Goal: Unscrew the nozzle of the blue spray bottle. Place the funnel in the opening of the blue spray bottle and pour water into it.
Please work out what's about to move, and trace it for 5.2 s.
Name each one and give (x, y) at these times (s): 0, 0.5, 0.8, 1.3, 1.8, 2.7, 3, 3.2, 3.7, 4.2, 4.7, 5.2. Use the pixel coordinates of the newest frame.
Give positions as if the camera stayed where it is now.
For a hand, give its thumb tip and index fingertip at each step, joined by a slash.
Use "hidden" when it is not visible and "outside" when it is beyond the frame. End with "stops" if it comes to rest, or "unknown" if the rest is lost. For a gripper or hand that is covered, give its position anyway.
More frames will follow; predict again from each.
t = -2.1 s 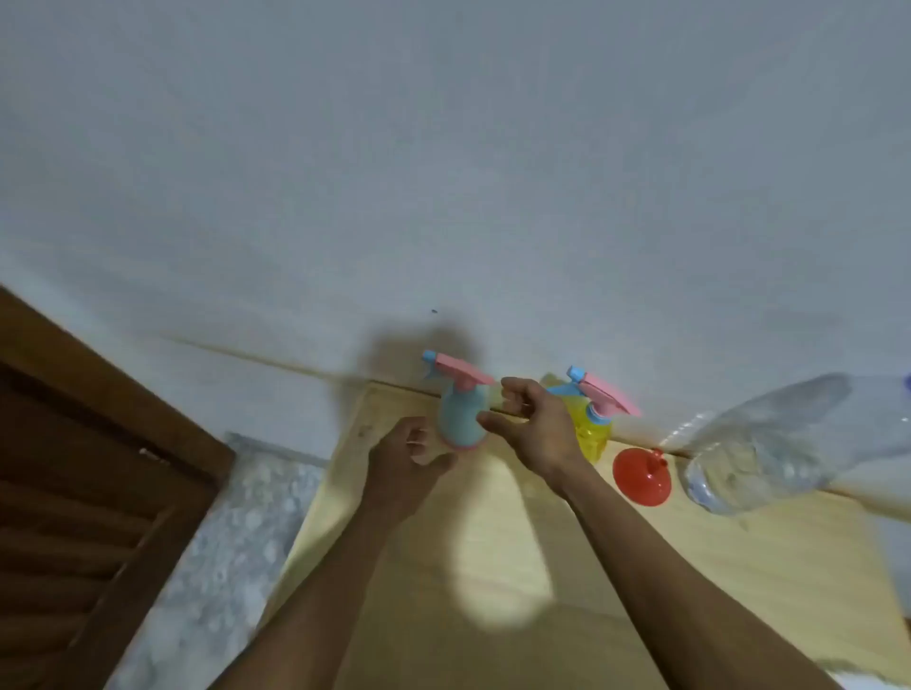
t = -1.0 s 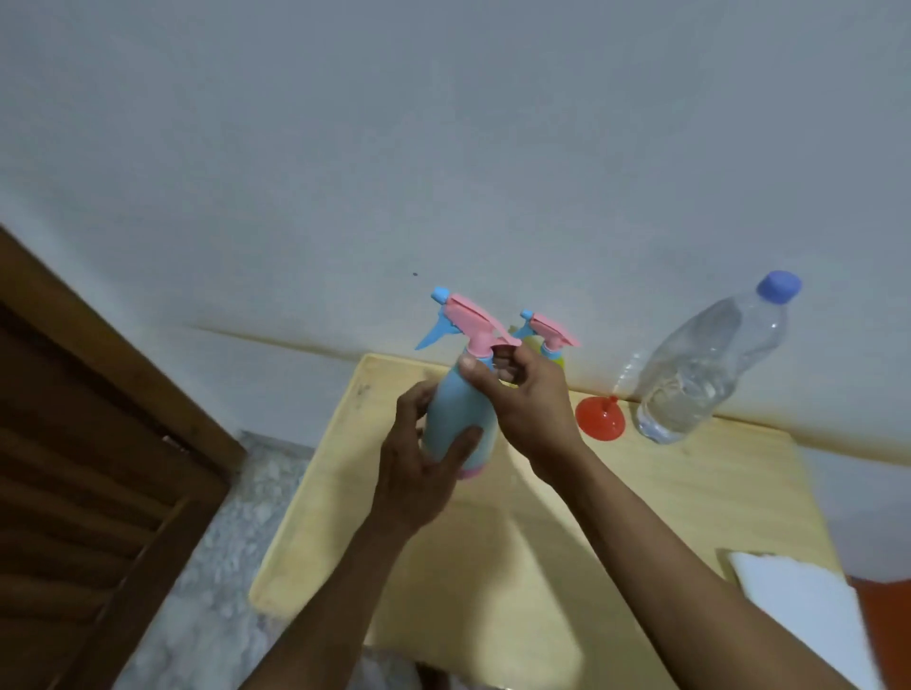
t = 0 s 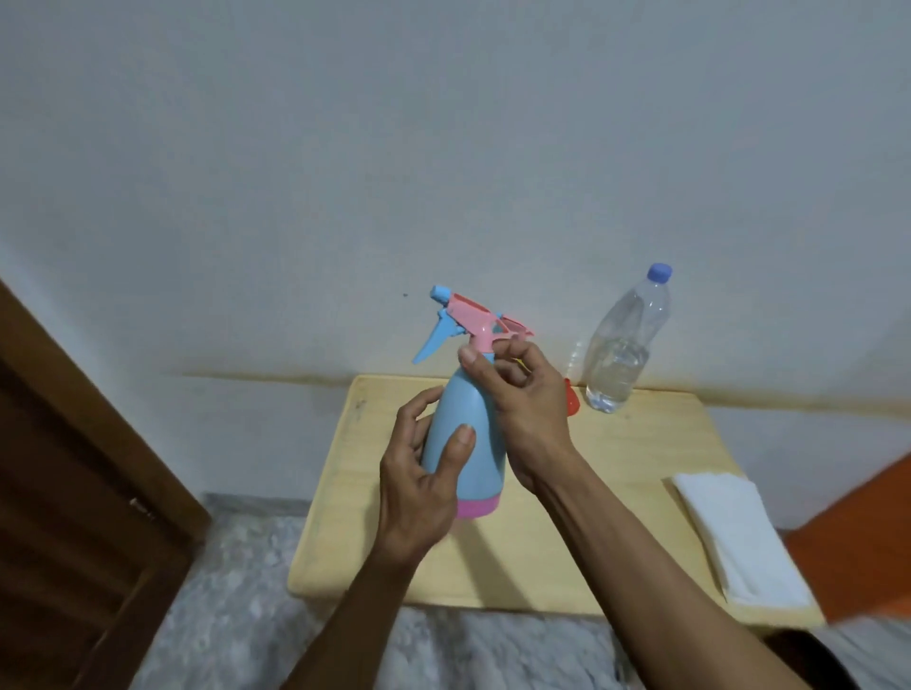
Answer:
blue spray bottle body with pink base: (467, 438) (470, 425) (475, 412) (482, 406) (478, 413) (449, 434) (467, 445) (476, 450) stops
pink and blue spray nozzle with tube: (471, 316) (494, 303) (500, 292) (490, 292) (478, 296) (600, 303) (538, 413) (528, 432) (516, 439) (522, 434) (514, 438) (514, 438)
red funnel: (571, 400) (571, 400) (571, 400) (571, 400) (571, 400) (571, 400) (571, 400) (571, 400) (571, 400) (571, 400) (551, 399) (554, 398)
left hand: (465, 428)/(443, 393) (464, 414)/(445, 370) (470, 397)/(450, 356) (483, 391)/(462, 348) (489, 406)/(458, 354) (476, 442)/(440, 404) (490, 457)/(455, 420) (501, 460)/(466, 427) (503, 450)/(470, 422) (501, 462)/(470, 425) (496, 448)/(465, 423) (495, 447)/(465, 424)
right hand: (461, 350)/(479, 357) (484, 335)/(479, 342) (486, 326)/(484, 329) (489, 314)/(492, 320) (476, 324)/(481, 327) (586, 325)/(590, 334) (538, 424)/(547, 432) (530, 441)/(540, 448) (519, 440)/(526, 449) (521, 432)/(536, 445) (553, 406)/(553, 381) (562, 405)/(555, 383)

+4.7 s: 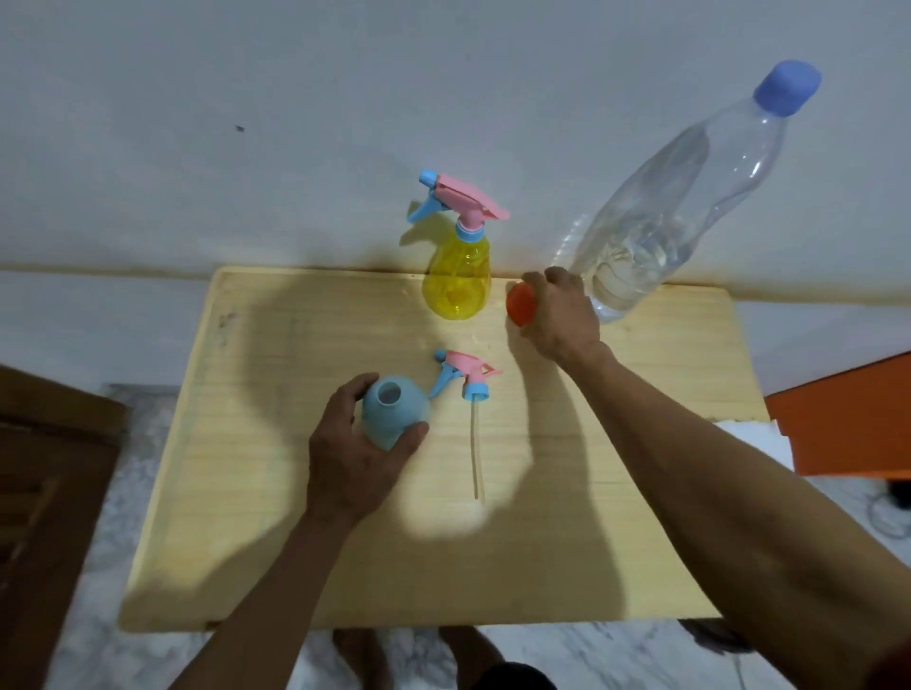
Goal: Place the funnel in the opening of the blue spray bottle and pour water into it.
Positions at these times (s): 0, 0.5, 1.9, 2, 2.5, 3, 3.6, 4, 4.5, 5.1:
red funnel: (524, 303) (528, 303) (385, 376) (385, 379) stops
clear plastic water bottle: (675, 211) (675, 211) (675, 211) (675, 211) (675, 211) (675, 211) (696, 188) (698, 193) (718, 331) (622, 503)
blue bottle cap: (787, 87) (787, 87) (787, 87) (787, 87) (787, 87) (787, 87) (797, 81) (810, 86) outside (844, 573)
left hand: (423, 428)/(378, 377) (421, 428)/(377, 377) (412, 442)/(381, 394) (415, 441)/(384, 394) (394, 485)/(347, 450) (600, 422)/(560, 377) (737, 208)/(661, 162) (731, 207)/(672, 168) (786, 376)/(702, 299) (685, 564)/(629, 486)
right hand: (526, 320)/(529, 278) (538, 319)/(532, 281) (389, 428)/(425, 353) (394, 432)/(427, 359) (486, 430)/(529, 375) (762, 278)/(795, 258) (786, 92)/(795, 51) (787, 101)/(794, 68) (866, 262)/(900, 201) (769, 578)/(795, 498)

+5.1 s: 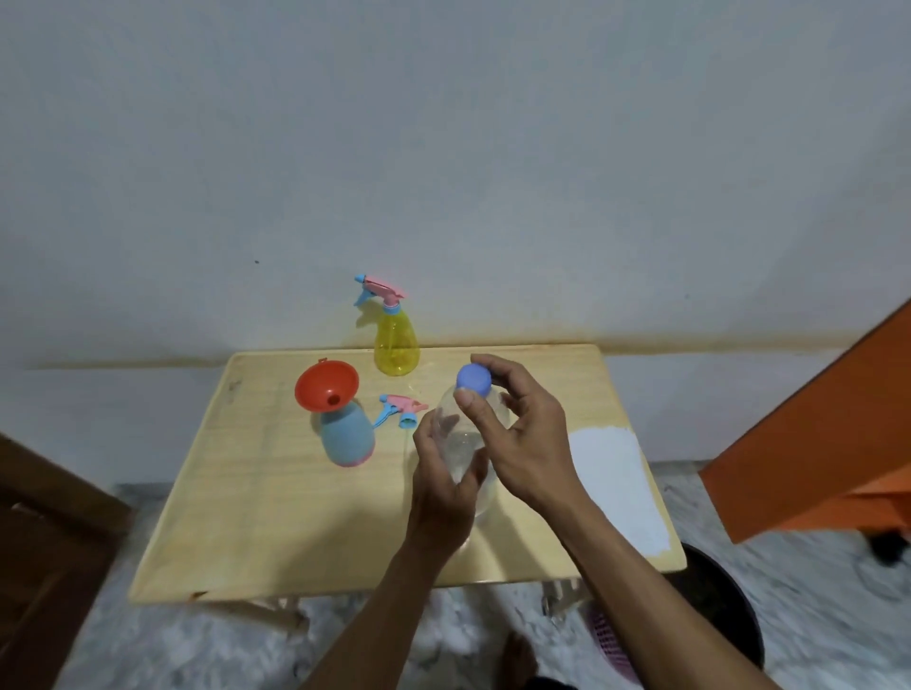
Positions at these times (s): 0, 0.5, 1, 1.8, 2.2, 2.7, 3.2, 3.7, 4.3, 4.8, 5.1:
clear plastic water bottle: (467, 441) (464, 441) (457, 440) (465, 440) (468, 438) (464, 436) (467, 437) (466, 434) (463, 410) (434, 386) (445, 395)
blue bottle cap: (474, 378) (468, 378) (457, 373) (468, 374) (500, 326) (535, 474) (535, 479) stops
left hand: (481, 449)/(444, 405) (484, 450)/(449, 416) (479, 445)/(438, 417) (482, 447)/(443, 418) (484, 448)/(443, 417) (485, 451)/(440, 421) (489, 449)/(444, 412) (467, 465)/(421, 405) (348, 401)/(277, 366) (354, 402)/(300, 366) (351, 406)/(310, 365)
right hand: (458, 394)/(471, 363) (456, 388)/(462, 373) (451, 379)/(455, 367) (455, 387)/(455, 363) (496, 335)/(493, 307) (529, 483)/(535, 473) (543, 489)/(535, 471) (428, 482)/(497, 402) (422, 422)/(472, 345) (418, 405)/(402, 326) (426, 414)/(392, 344)

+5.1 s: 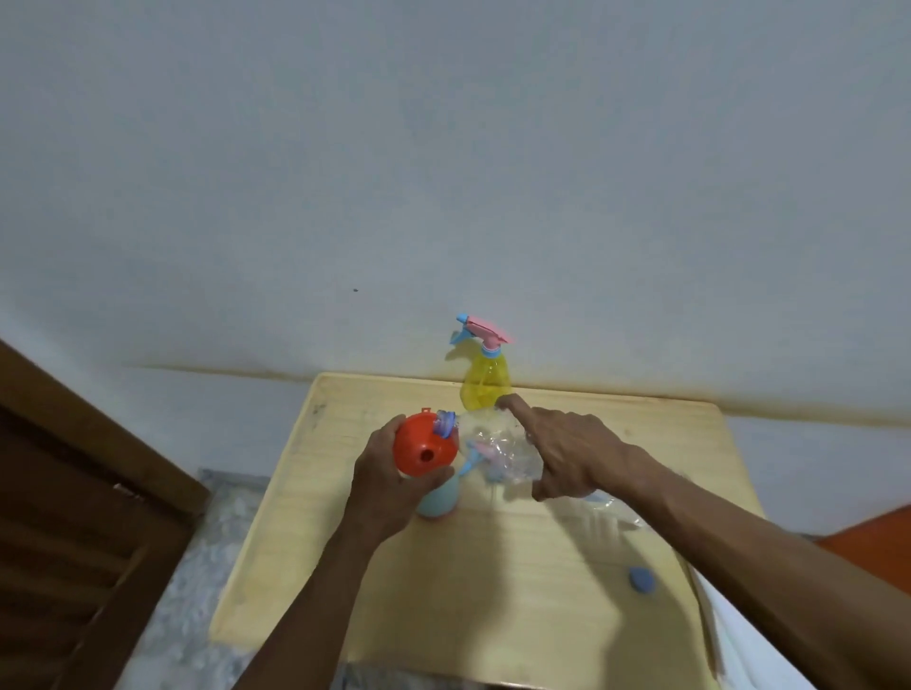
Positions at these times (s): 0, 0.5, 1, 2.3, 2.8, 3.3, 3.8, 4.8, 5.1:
clear plastic water bottle: (548, 461) (561, 464) (565, 467) (569, 464) (569, 464) (570, 462) (564, 474) (656, 475) (652, 481)
right hand: (533, 492)/(500, 404) (543, 495)/(504, 407) (550, 494)/(508, 407) (558, 493)/(511, 409) (558, 492)/(511, 408) (558, 489)/(508, 404) (547, 506)/(512, 419) (613, 475)/(694, 429) (606, 487)/(692, 435)

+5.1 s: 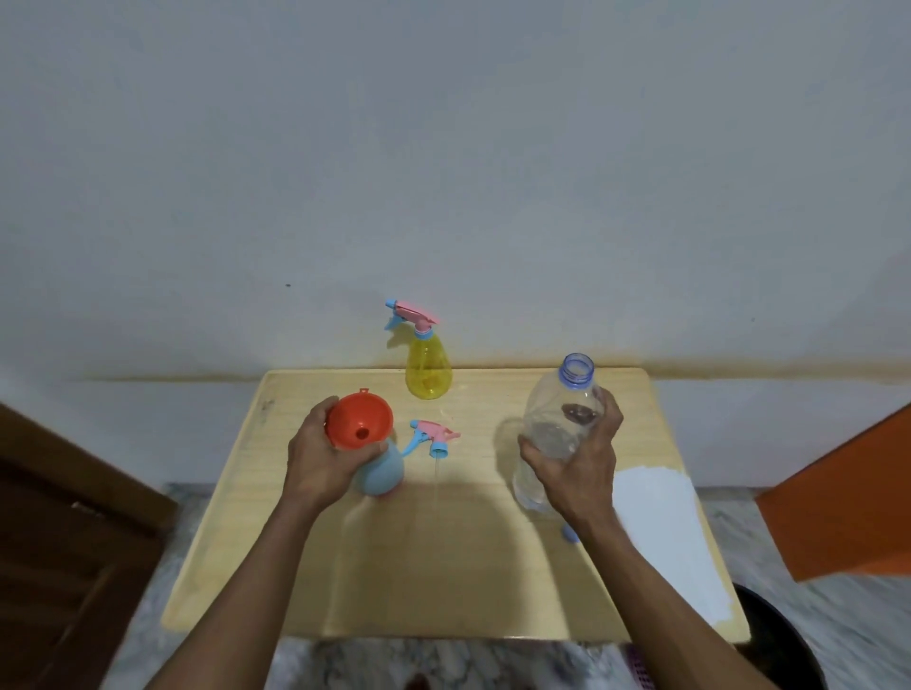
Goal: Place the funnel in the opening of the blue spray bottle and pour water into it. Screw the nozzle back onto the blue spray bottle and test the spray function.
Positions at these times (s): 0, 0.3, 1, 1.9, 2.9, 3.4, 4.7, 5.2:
blue spray bottle body with pink base: (379, 469) (379, 469) (379, 469) (379, 469) (373, 460) (363, 476) (316, 435) (291, 452)
pink and blue spray nozzle with tube: (433, 432) (433, 432) (433, 432) (433, 432) (429, 414) (411, 348) (366, 102) (303, 296)
red funnel: (359, 421) (356, 416) (483, 461) (455, 555) stops
left hand: (387, 447)/(340, 399) (389, 440)/(327, 395) (506, 456)/(459, 456) (385, 504)/(368, 514) (385, 476)/(362, 432) (379, 483)/(352, 449) (319, 424)/(289, 373) (276, 427)/(268, 379)
right hand: (519, 444)/(590, 389) (517, 444)/(590, 388) (518, 446)/(588, 389) (461, 483)/(467, 459) (420, 421)/(438, 437) (402, 368)/(409, 365) (329, 174)/(332, 160) (261, 354)/(273, 344)

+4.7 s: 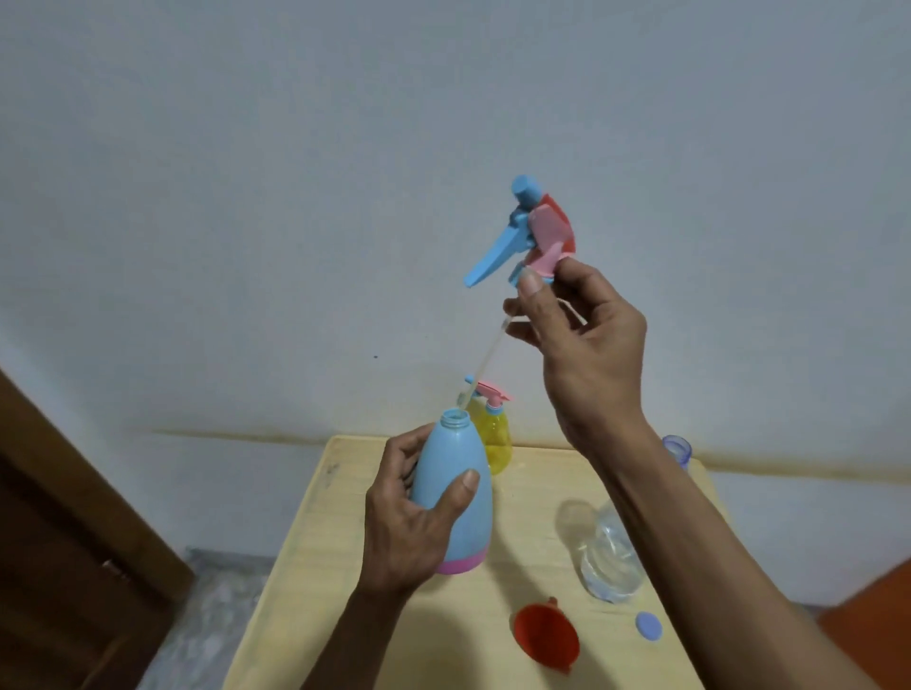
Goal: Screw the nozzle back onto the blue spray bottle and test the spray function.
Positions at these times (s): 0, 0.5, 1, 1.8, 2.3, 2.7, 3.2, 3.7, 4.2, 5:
blue spray bottle body with pink base: (454, 491) (435, 506) (425, 509) (430, 476) (428, 475) (430, 482) (435, 489) (439, 521) (449, 652) outside
pink and blue spray nozzle with tube: (542, 232) (447, 370) (434, 372) (461, 345) (432, 347) (430, 346) (443, 358) (454, 385) (487, 475) outside
left hand: (473, 478)/(438, 432) (450, 477)/(431, 435) (436, 466)/(423, 435) (426, 429)/(418, 405) (417, 425)/(415, 413) (419, 428)/(422, 408) (434, 441)/(427, 420) (423, 457)/(431, 468) (415, 548)/(437, 569) outside/(347, 676)
right hand: (525, 281)/(530, 272) (437, 413)/(440, 405) (433, 411)/(441, 401) (445, 389)/(434, 388) (450, 386)/(432, 378) (448, 387)/(439, 381) (444, 400)/(447, 385) (421, 387)/(416, 376) (457, 464)/(432, 486) outside

